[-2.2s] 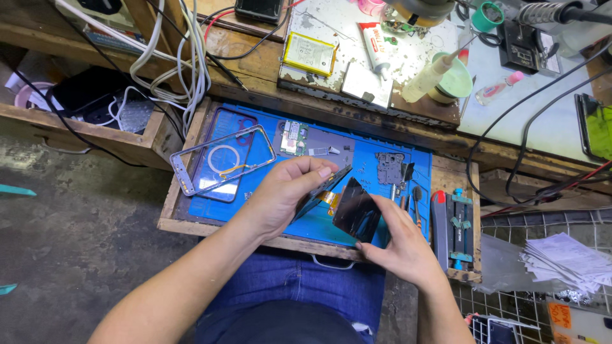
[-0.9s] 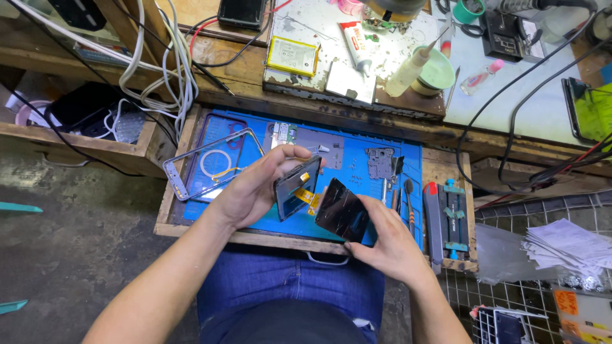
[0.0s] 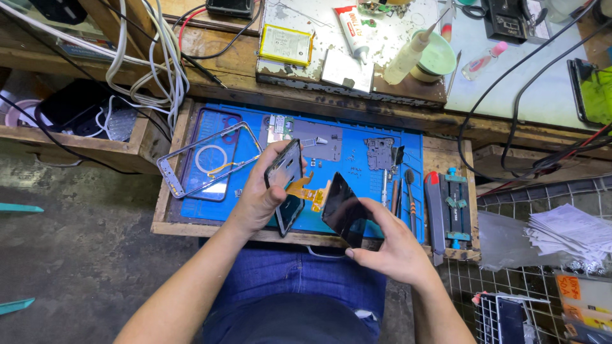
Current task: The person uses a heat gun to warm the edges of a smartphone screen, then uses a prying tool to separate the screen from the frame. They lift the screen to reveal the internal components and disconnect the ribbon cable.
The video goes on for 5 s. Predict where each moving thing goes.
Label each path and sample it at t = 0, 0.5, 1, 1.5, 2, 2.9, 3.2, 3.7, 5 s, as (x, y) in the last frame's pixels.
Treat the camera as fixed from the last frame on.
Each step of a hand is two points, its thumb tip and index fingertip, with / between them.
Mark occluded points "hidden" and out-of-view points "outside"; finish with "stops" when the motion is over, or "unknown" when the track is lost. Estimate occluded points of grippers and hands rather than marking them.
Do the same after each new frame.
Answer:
black phone screen with orange ribbon cable: (344, 210) (350, 208) (360, 210) hidden hidden (342, 217) (356, 212) (440, 211) (569, 113)
phone midframe with silver plate: (286, 187) (318, 185) (356, 196) (360, 210) (347, 208) (332, 217) (336, 216) (308, 189) (307, 205)
left hand: (275, 198)/(298, 146) (336, 217)/(318, 149) (379, 205)/(334, 145) (340, 245)/(345, 219) (331, 241)/(340, 216) (342, 255)/(302, 180) (339, 252)/(309, 176) (317, 244)/(290, 165) (311, 239)/(300, 175)
right hand: (351, 253)/(360, 199) (348, 256)/(353, 203) (348, 253)/(338, 204) (380, 256)/(345, 212) (381, 251)/(335, 217) (343, 271)/(319, 222) (344, 272)/(328, 218) (408, 255)/(396, 203) (553, 124)/(555, 137)

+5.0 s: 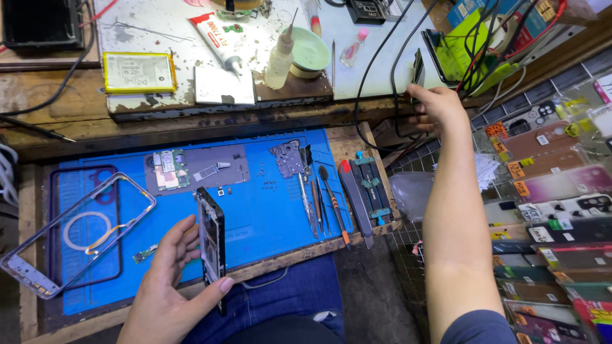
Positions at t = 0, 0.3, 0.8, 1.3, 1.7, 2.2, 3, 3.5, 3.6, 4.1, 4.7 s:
black phone screen with orange ribbon cable: (417, 76) (410, 85) (415, 90) (415, 87) (412, 78) (394, 62) (398, 72) stops
phone midframe with silver plate: (211, 247) (209, 247) (209, 243) (214, 243) (222, 250) (199, 256) (209, 242) (252, 250) (250, 244) (229, 237) (230, 240)
left hand: (227, 281)/(193, 218) (227, 281)/(192, 220) (225, 277)/(191, 215) (230, 277)/(195, 214) (209, 268)/(217, 207) (159, 251)/(223, 218) (208, 259)/(224, 229) (240, 270)/(249, 255) (235, 262)/(240, 245) (134, 238)/(127, 212) (164, 256)/(162, 247)
right hand: (410, 88)/(416, 98) (404, 95)/(420, 92) (415, 109)/(428, 89) (413, 109)/(430, 86) (422, 94)/(434, 80) (406, 81)/(413, 67) (309, 231)/(305, 217) (289, 243)/(286, 223) (285, 239)/(284, 221) (275, 231)/(275, 204) (343, 211)/(344, 200)

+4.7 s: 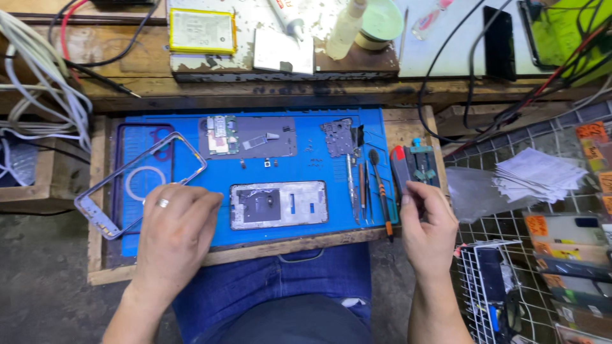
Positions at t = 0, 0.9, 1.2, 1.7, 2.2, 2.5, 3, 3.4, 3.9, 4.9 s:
left hand: (218, 209)/(217, 200) (281, 229)/(278, 195) (274, 225)/(276, 208) (220, 241)/(218, 222) (208, 253)/(198, 248) (219, 246)/(209, 243) (290, 250)/(279, 209) (294, 248)/(280, 206) (294, 248)/(280, 207) (298, 248)/(285, 209)
right hand: (403, 196)/(405, 184) (359, 191)/(370, 174) (322, 217)/(320, 205) (302, 229)/(304, 223) (373, 262)/(378, 249) (401, 252)/(402, 241) (331, 191)/(331, 183) (316, 186)/(321, 185) (358, 180)/(363, 179) (353, 192)/(361, 181)

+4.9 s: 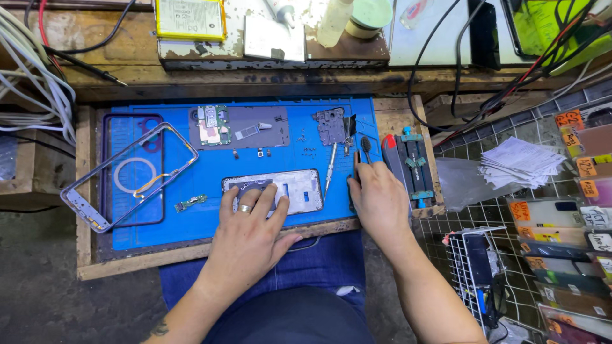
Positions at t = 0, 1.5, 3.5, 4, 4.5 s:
thin brown-handled scraping blade: (358, 167) (372, 176) hidden hidden (59, 62)
right hand: (349, 180)/(357, 169) (370, 183)/(372, 171) unknown

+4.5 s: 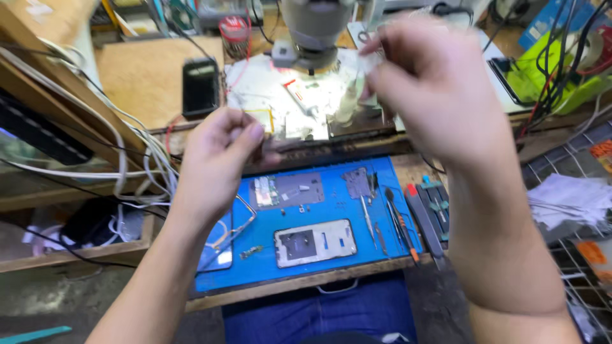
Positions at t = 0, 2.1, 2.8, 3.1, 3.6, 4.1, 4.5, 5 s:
thin brown-handled scraping blade: (263, 134) hidden (412, 256) (404, 267) (395, 260) (393, 257) (390, 252) (389, 252)
left hand: (262, 128)/(263, 131) (326, 313)/(315, 280) (343, 247)/(339, 218) (360, 250)/(356, 213) (361, 247)/(356, 212) (361, 249)/(356, 212) stops
right hand: (375, 83)/(363, 66) outside/(531, 333) (419, 258)/(415, 246) (396, 261)/(398, 253) (391, 266)/(389, 251) (391, 266)/(389, 251) (388, 263)/(385, 248) (387, 261)/(384, 246)

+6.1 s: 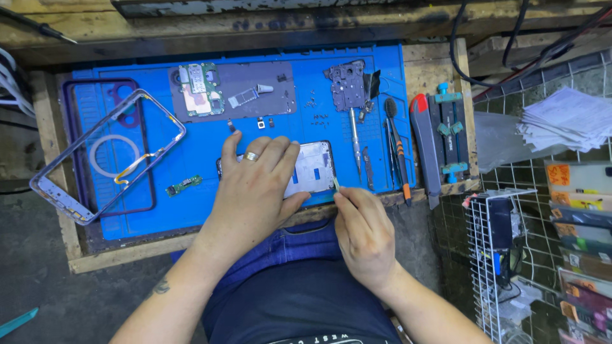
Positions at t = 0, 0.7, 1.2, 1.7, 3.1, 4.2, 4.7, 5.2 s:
thin brown-handled scraping blade: (343, 197) (341, 194) (337, 186) (340, 195) (356, 207) (343, 197) (338, 186) (336, 187)
right hand: (341, 207)/(338, 191) (341, 204)/(337, 189) (337, 199)/(335, 184) (337, 201)/(335, 187) (345, 195)/(350, 184) (335, 182)/(338, 175) (333, 178)/(335, 170) (330, 177)/(331, 168)

